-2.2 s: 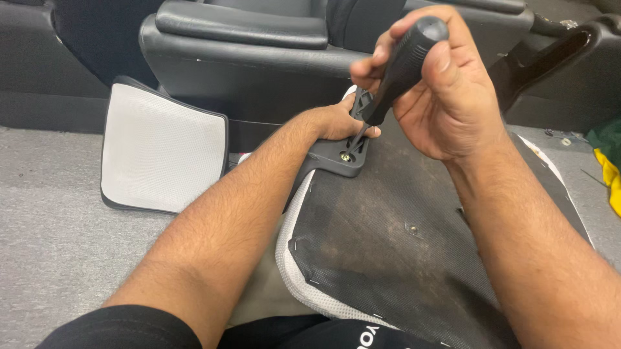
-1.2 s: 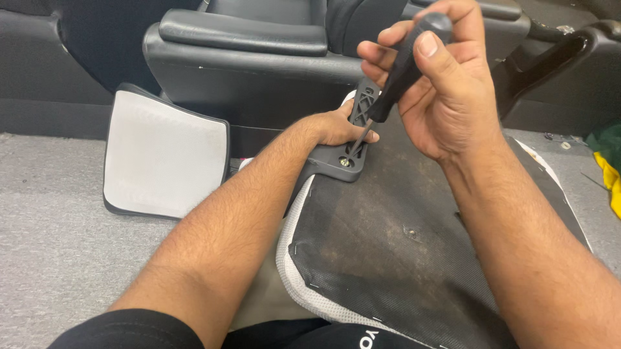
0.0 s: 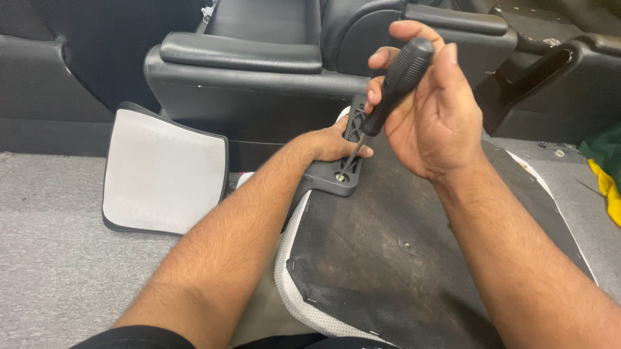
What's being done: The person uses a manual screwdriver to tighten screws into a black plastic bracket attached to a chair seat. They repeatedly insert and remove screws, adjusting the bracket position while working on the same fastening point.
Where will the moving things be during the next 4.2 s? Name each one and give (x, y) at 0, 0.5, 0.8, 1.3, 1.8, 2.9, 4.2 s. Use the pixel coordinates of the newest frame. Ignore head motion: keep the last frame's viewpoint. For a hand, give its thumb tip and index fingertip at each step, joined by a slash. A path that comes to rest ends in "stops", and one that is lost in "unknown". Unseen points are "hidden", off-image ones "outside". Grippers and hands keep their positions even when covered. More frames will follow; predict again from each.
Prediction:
black-handled screwdriver: (382, 109) (376, 111) (384, 112) (386, 111) (390, 112) (399, 111) (381, 112)
right hand: (452, 47)/(406, 41) (435, 60)/(393, 35) (433, 52)/(412, 32) (432, 57)/(409, 44) (457, 58)/(412, 84) (472, 59)/(426, 78) (446, 66)/(400, 86)

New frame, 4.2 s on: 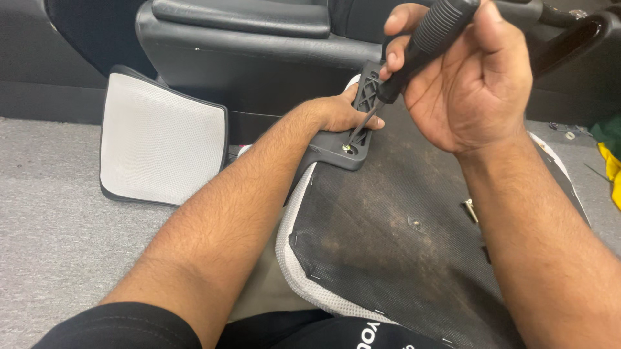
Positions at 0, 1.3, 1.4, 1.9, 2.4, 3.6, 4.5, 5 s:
black-handled screwdriver: (406, 74) (408, 70) (401, 69) (404, 68) (409, 79) (416, 92) (431, 116) (448, 75)
right hand: (491, 15)/(431, 42) (474, 2)/outside outside (480, 8)/outside (433, 55)/(423, 27) (440, 69)/(421, 55) (456, 88)/(471, 92) (491, 56)/(495, 32)

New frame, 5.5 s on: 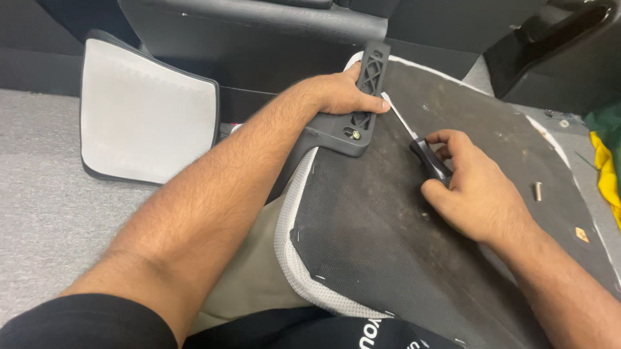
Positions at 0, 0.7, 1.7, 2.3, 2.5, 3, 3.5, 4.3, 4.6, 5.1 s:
black-handled screwdriver: (429, 160) (422, 110) (377, 118) (374, 111) (386, 101) (414, 63) (436, 34) (422, 35) (414, 37) (429, 31)
left hand: (388, 110)/(365, 64) (393, 105)/(360, 53) (396, 106)/(365, 60) (375, 107)/(360, 91) (387, 101)/(371, 102) (393, 105)/(363, 51) (387, 105)/(364, 65) (387, 104)/(364, 66) (385, 107)/(364, 70) (385, 110)/(366, 73)
right hand: (432, 186)/(434, 139) (396, 133)/(406, 129) (359, 141)/(360, 132) (359, 130)/(366, 131) (376, 118)/(370, 118) (449, 75)/(434, 66) outside outside outside outside

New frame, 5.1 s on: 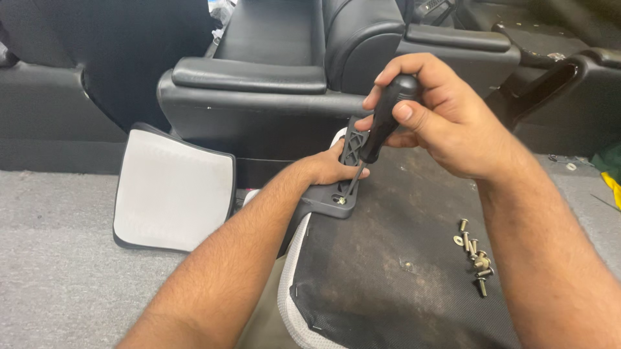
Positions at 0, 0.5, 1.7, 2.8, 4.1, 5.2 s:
black-handled screwdriver: (376, 138) (378, 137) (397, 114) (374, 131) (379, 142) (375, 142)
right hand: (396, 105)/(383, 79) (379, 125)/(377, 79) (406, 82)/(431, 45) (364, 103)/(395, 59) (378, 120)/(397, 90) (381, 127)/(382, 85)

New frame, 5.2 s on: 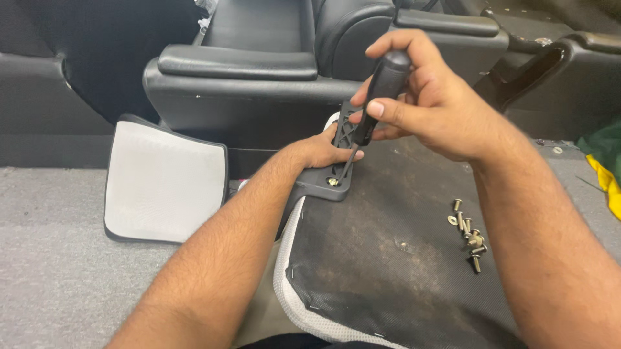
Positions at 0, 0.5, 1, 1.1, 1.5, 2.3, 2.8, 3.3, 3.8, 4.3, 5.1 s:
black-handled screwdriver: (369, 120) (380, 113) (390, 114) (388, 116) (387, 117) (399, 112) (409, 110) (397, 111) (390, 114) stops
black plastic armrest bracket: (323, 185) (325, 186) (327, 189) (327, 188) (325, 189) (334, 190) (331, 189) (338, 190) (336, 191) stops
brass-colored screw: (333, 181) (334, 182) (336, 183) (337, 184) (336, 183) (376, 173) (393, 171) (364, 178) (353, 180) stops
left hand: (362, 156)/(342, 124) (332, 181)/(326, 148) (333, 182)/(327, 151) (333, 182)/(327, 151) (332, 183)/(326, 152) (346, 182)/(337, 149) (344, 182)/(331, 152) (345, 186)/(338, 152) (343, 184)/(334, 153) stops
right hand: (375, 103)/(377, 56) (389, 90)/(397, 49) (404, 87)/(409, 50) (405, 92)/(410, 43) (399, 94)/(407, 52) (405, 81)/(415, 38) (415, 73)/(413, 37) (435, 58)/(413, 43) (435, 55)/(405, 44) (423, 60)/(393, 47) (414, 58)/(396, 51)

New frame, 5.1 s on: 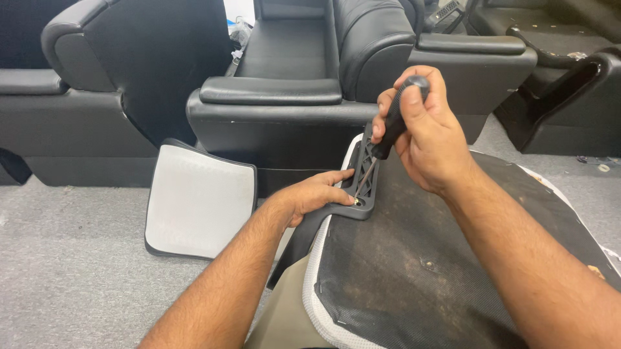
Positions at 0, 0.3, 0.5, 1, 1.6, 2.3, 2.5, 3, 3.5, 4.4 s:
right hand: (412, 84)/(395, 77) (405, 91)/(394, 75) (415, 84)/(396, 73) (428, 82)/(401, 75) (413, 84)/(388, 78) (414, 88)/(398, 69) (424, 83)/(388, 76) (416, 83)/(394, 78) (405, 93)/(390, 76) (413, 88)/(395, 63)

